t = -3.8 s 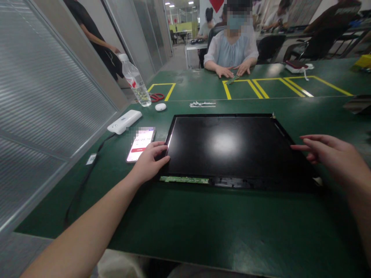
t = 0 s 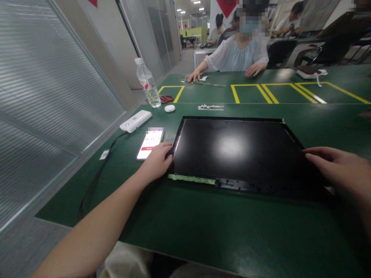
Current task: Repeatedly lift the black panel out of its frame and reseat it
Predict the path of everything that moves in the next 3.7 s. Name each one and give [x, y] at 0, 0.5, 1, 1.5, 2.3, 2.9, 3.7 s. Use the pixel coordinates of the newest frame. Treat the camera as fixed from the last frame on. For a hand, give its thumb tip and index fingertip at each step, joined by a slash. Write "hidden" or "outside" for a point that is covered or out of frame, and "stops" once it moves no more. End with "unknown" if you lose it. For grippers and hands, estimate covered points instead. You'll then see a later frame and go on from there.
left hand: [172, 154]/[178, 151] [173, 152]/[180, 147] [172, 150]/[173, 141] [173, 151]/[173, 142] [181, 149]/[172, 138] [178, 152]/[181, 141] [178, 152]/[182, 136]

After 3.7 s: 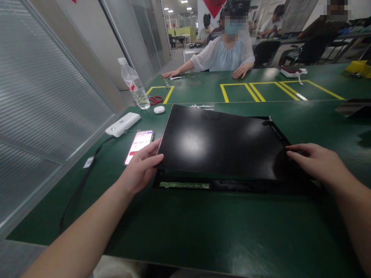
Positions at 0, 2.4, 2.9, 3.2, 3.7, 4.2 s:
black glossy panel: [225, 142] hidden [340, 132] [343, 128] stops
left hand: [166, 156]/[171, 139] [173, 163]/[175, 151] [174, 165]/[176, 153] stops

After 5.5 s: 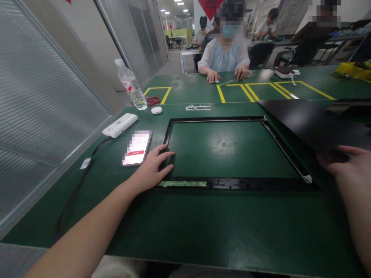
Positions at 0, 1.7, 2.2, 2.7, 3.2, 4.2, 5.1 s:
black glossy panel: [325, 127] [231, 141] [212, 140] [219, 143] [220, 145] stops
left hand: [172, 165]/[175, 154] [146, 145]/[150, 133] [147, 144]/[152, 131] [156, 149]/[160, 134] [161, 150]/[164, 136] [164, 153]/[168, 140] [165, 154]/[166, 141]

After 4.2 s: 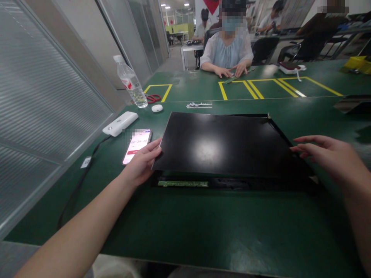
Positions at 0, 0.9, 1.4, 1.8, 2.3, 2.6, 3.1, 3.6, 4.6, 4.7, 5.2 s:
left hand: [165, 151]/[168, 138] [165, 153]/[166, 139] [166, 152]/[167, 139] [167, 152]/[169, 139] [169, 152]/[167, 143] [169, 155]/[169, 145] [169, 156]/[169, 146] [169, 157]/[171, 147] [173, 166]/[172, 151] [174, 172]/[173, 152] [173, 177]/[176, 155]
right hand: [299, 147]/[294, 143] [291, 150]/[288, 148] [290, 149]/[286, 148] [291, 149]/[287, 147] [291, 149]/[288, 148] [290, 149]/[288, 148] [292, 149]/[290, 147] stops

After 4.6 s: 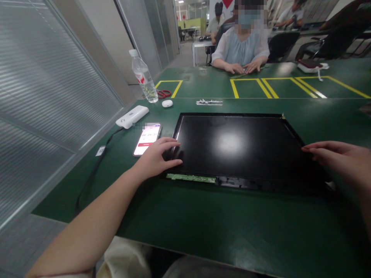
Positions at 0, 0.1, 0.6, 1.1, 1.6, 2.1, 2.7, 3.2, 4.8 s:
left hand: [182, 160]/[181, 146] [183, 166]/[183, 147] [181, 171]/[185, 150] [180, 170]/[185, 145] [180, 170]/[185, 145] [178, 172]/[183, 147] [178, 170]/[184, 148] [177, 170]/[184, 149] [172, 150]/[177, 145]

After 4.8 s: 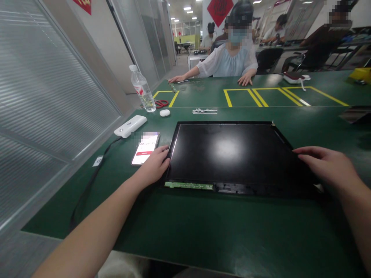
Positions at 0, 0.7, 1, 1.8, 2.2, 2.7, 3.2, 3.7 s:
black glossy panel: [232, 153] [231, 148] [231, 148] [230, 148] [230, 149] [231, 148] [231, 147] [233, 145]
left hand: [170, 158]/[174, 153] [170, 151]/[174, 145] [169, 152]/[170, 144] [176, 155]/[176, 146] [170, 156]/[177, 150] [179, 157]/[179, 151] [179, 158]/[180, 145] [176, 160]/[175, 138]

